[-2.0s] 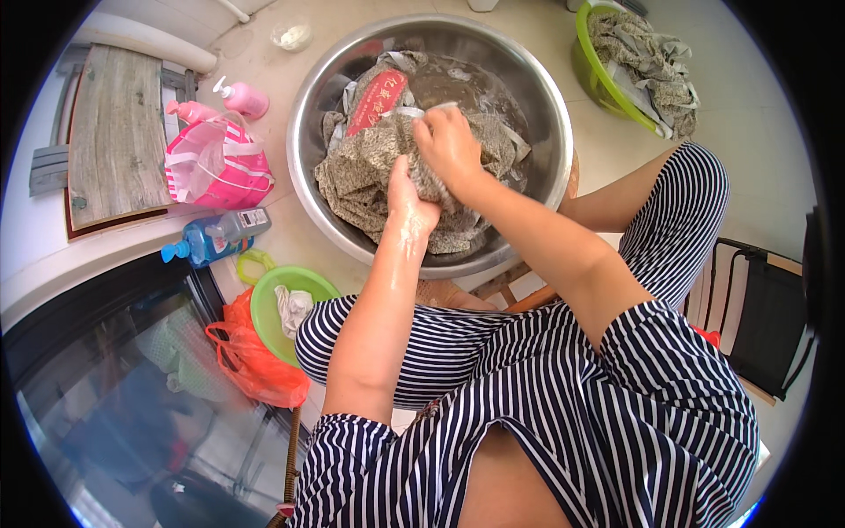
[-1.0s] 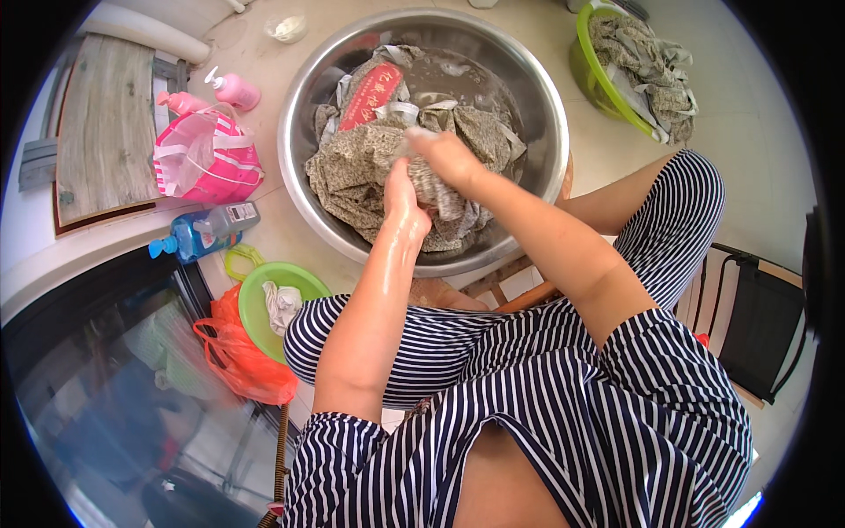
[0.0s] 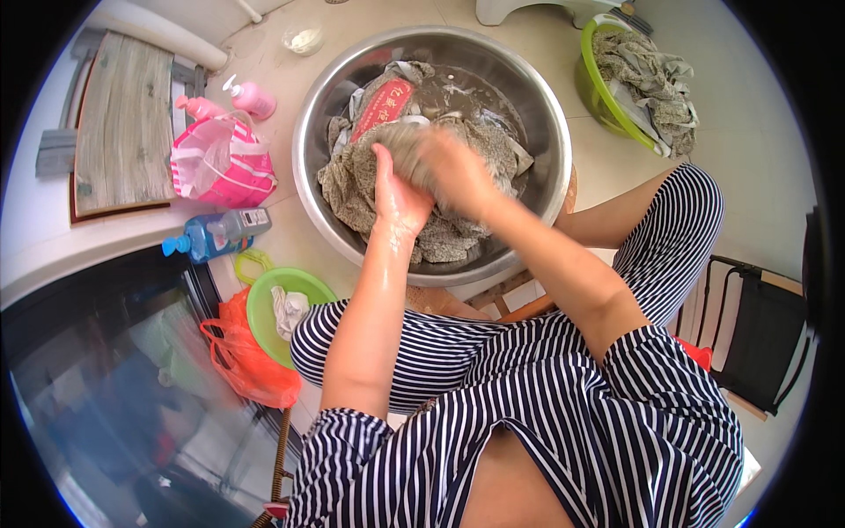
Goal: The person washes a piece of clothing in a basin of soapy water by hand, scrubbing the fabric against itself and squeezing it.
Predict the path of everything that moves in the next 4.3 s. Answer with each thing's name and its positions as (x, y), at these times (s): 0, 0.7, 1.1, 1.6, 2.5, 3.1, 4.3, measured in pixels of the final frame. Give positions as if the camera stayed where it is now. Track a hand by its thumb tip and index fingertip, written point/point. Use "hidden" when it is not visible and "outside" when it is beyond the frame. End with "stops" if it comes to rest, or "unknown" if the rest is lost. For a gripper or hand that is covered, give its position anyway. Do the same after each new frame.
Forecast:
grey-brown patterned cloth with red label: (416, 158) (421, 168) (422, 181) (420, 179) (416, 163) (420, 170) (425, 176)
left hand: (372, 142)/(421, 141) (408, 163)/(430, 167) (359, 158)/(373, 184) (356, 172)/(386, 160) (378, 161)/(412, 151) (368, 155)/(409, 144) (383, 159)/(417, 148)
right hand: (416, 165)/(415, 154) (438, 145)/(452, 148) (493, 207)/(485, 179) (379, 278)/(368, 265) (379, 187)/(386, 171) (377, 155)/(388, 146) (381, 152)/(393, 144)

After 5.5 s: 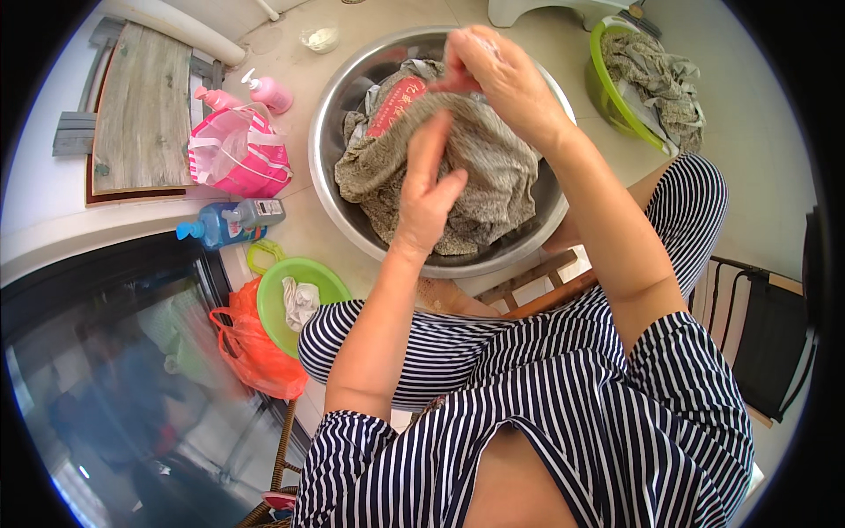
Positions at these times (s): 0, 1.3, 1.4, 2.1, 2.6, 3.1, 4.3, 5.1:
left hand: (458, 170)/(447, 124) (401, 143)/(403, 147) (369, 127)/(383, 123) (423, 162)/(437, 155) (415, 147)/(440, 136) (384, 145)/(388, 150) (391, 154)/(415, 161) (429, 149)/(448, 147)
right hand: (451, 49)/(451, 71) (445, 174)/(446, 145) (448, 136)/(441, 118) (425, 140)/(436, 133) (409, 148)/(423, 145) (486, 141)/(497, 145) (396, 222)/(389, 197) (433, 156)/(443, 145)

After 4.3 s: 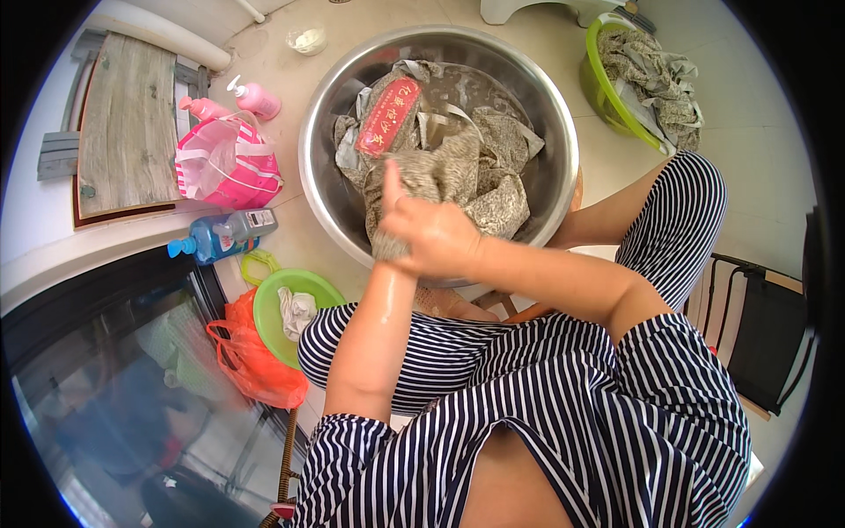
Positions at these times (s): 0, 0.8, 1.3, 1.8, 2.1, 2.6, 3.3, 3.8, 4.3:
grey-brown patterned cloth with red label: (442, 169) (449, 174) (430, 168) (419, 169) (433, 164) (434, 151) (419, 167) (410, 181) (420, 171)
left hand: (388, 163)/(414, 171) (427, 157)/(446, 153) (417, 162)/(439, 157) (415, 140)/(427, 141) (397, 151)/(408, 157) (435, 139)/(454, 133) (386, 157)/(413, 161) (407, 170)/(433, 181) (438, 161)/(454, 159)
right hand: (395, 233)/(387, 208) (431, 164)/(441, 152) (410, 184)/(424, 178) (431, 173)/(420, 115) (460, 117)/(441, 80) (433, 123)/(443, 120) (412, 201)/(415, 173) (401, 219)/(409, 206) (441, 171)/(455, 170)

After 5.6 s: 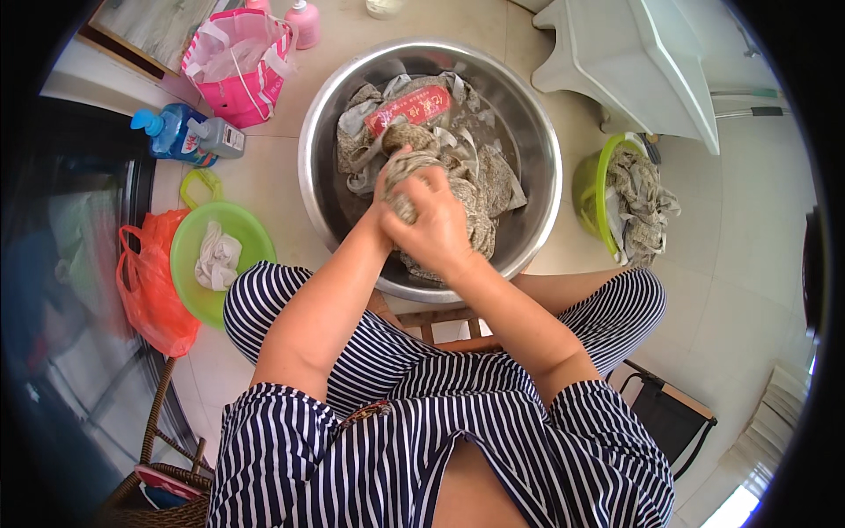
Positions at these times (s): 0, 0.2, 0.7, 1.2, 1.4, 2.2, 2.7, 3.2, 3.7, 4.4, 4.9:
grey-brown patterned cloth with red label: (433, 169) (454, 175) (438, 174) (438, 185) (426, 184) (463, 151) (425, 171) (419, 181) (449, 181) (419, 180) (449, 163)
left hand: (418, 160)/(441, 164) (440, 156)/(455, 162) (381, 121)/(384, 118) (423, 197)/(401, 153) (419, 191)/(405, 152) (410, 128)/(401, 122) (450, 135)/(452, 113) (401, 121)/(393, 130) (410, 124)/(405, 109) (399, 135)/(386, 124) (427, 159)/(426, 142)
right hand: (407, 181)/(417, 168) (455, 138)/(468, 139) (483, 147)/(497, 146) (405, 266)/(404, 248) (430, 255)/(418, 229) (520, 129)/(508, 126) (454, 145)/(456, 143) (423, 122)/(421, 124) (436, 162)/(433, 155) (422, 110)/(423, 105) (438, 170)/(437, 143)

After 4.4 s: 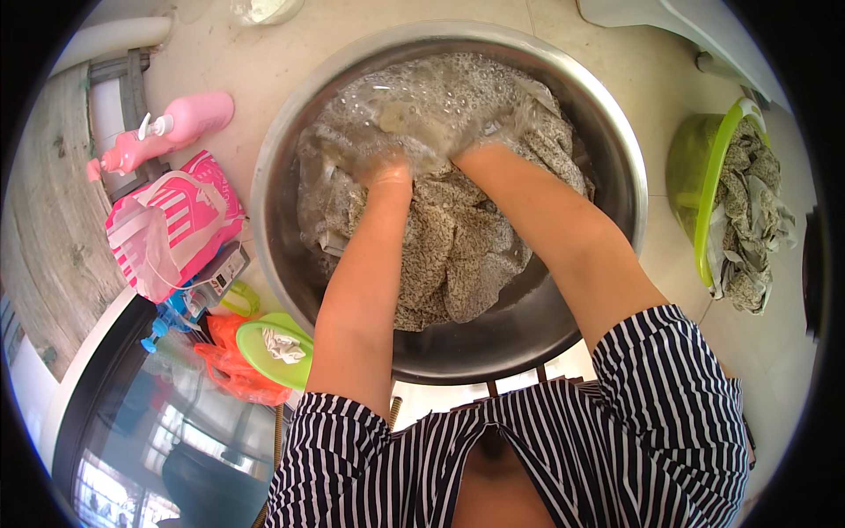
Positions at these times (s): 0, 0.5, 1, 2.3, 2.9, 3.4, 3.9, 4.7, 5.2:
grey-brown patterned cloth with red label: (442, 218) (465, 218) (463, 218) (446, 218) (462, 237) (448, 224) (452, 254) (447, 227) (453, 254)
left hand: (402, 156)/(382, 141) (434, 220)/(425, 197) (414, 159)/(400, 156) (387, 137)/(393, 149) (435, 213)/(429, 188) (374, 139)/(376, 144) (437, 211)/(426, 169) (423, 120)/(411, 126) (432, 211)/(423, 171)
right hand: (410, 127)/(414, 106) (450, 237)/(440, 194) (416, 146)/(434, 140) (421, 126)/(432, 132) (449, 204)/(439, 180) (442, 158)/(448, 124) (446, 269)/(455, 244) (449, 118)/(459, 89) (431, 257)/(435, 247)

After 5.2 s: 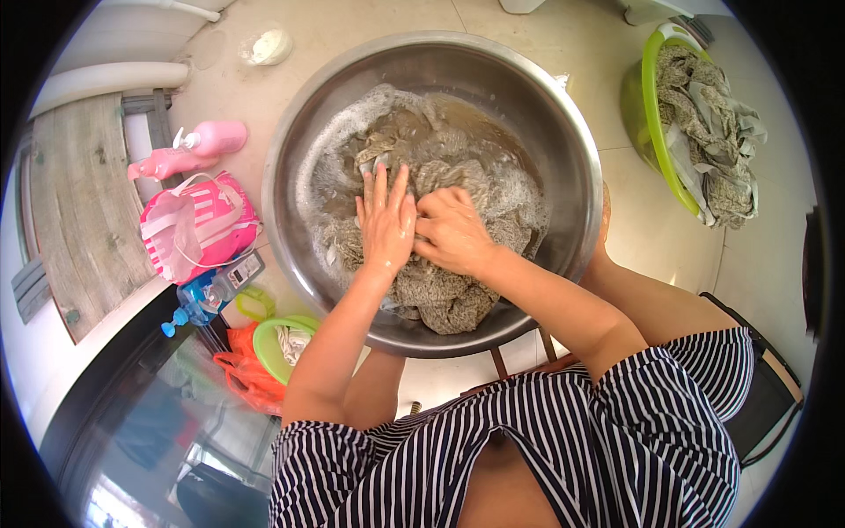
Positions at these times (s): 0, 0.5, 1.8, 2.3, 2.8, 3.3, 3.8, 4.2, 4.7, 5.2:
grey-brown patterned cloth with red label: (436, 231) (450, 235) (443, 234) (437, 227) (445, 240) (436, 220) (445, 228) (453, 245) (447, 230) (448, 243)
left hand: (410, 195)/(398, 164) (411, 155)/(402, 150) (408, 147)/(393, 149) (405, 179)/(399, 166) (415, 164)/(409, 157) (396, 120)/(393, 131) (428, 198)/(427, 160) (406, 136)/(394, 144) (428, 231)/(430, 209) (428, 170)/(414, 156)
right hand: (416, 236)/(420, 229) (422, 156)/(426, 147) (411, 136)/(411, 130) (416, 182)/(431, 184) (434, 182)/(434, 163) (418, 101)/(430, 87) (443, 199)/(441, 170) (447, 160)/(446, 148) (444, 219)/(448, 200) (430, 169)/(440, 151)

